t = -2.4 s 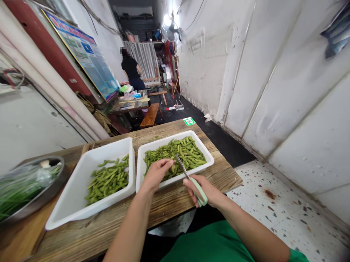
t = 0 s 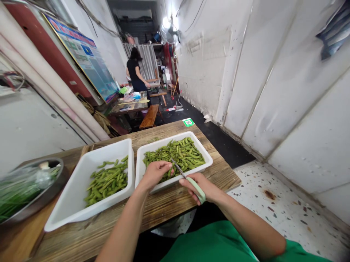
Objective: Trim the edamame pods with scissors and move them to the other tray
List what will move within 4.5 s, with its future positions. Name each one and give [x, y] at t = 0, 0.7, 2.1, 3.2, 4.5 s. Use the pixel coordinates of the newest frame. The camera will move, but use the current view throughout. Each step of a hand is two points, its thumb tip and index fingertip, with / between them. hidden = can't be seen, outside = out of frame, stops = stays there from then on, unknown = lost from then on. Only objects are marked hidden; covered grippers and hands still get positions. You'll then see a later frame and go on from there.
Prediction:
left hand: [173, 165]/[174, 171] [170, 159]/[167, 161] [166, 164]/[168, 164] [173, 166]/[171, 165] [171, 164]/[169, 161]

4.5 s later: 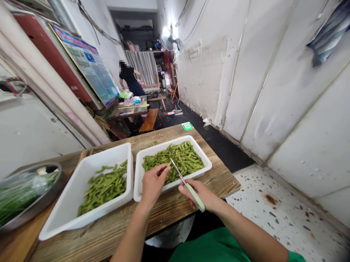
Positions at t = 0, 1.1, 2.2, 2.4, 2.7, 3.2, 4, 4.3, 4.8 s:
scissors with pale green handles: [188, 186] [186, 189] [187, 189] [186, 187] [185, 186] [183, 185] [166, 165] [165, 162] [179, 169]
green edamame pod: hidden hidden [170, 168] [171, 169] [170, 169] [167, 166] hidden hidden [156, 164]
left hand: [171, 168]/[169, 165] [163, 169]/[163, 168] [170, 164]/[167, 167] [171, 166]/[168, 169] [170, 166]/[168, 168] [167, 167]/[170, 163] [161, 168]/[166, 167] [159, 165]/[159, 162] [158, 164]/[157, 161]
right hand: [179, 187]/[181, 192] [177, 191]/[182, 195] [179, 186]/[181, 195] [177, 184]/[179, 192] [177, 184]/[182, 192] [177, 184]/[177, 192] [158, 167]/[163, 169] [155, 167]/[161, 168] [173, 176]/[177, 165]

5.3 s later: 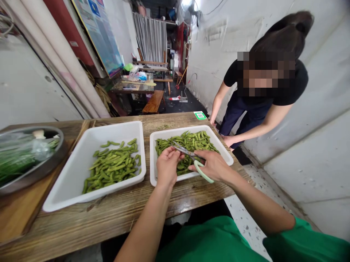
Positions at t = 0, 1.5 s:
scissors with pale green handles: [195, 160] [206, 150]
left hand: [181, 150]/[177, 148] [158, 140]/[158, 145]
right hand: [191, 168]/[193, 156] [202, 154]/[202, 150]

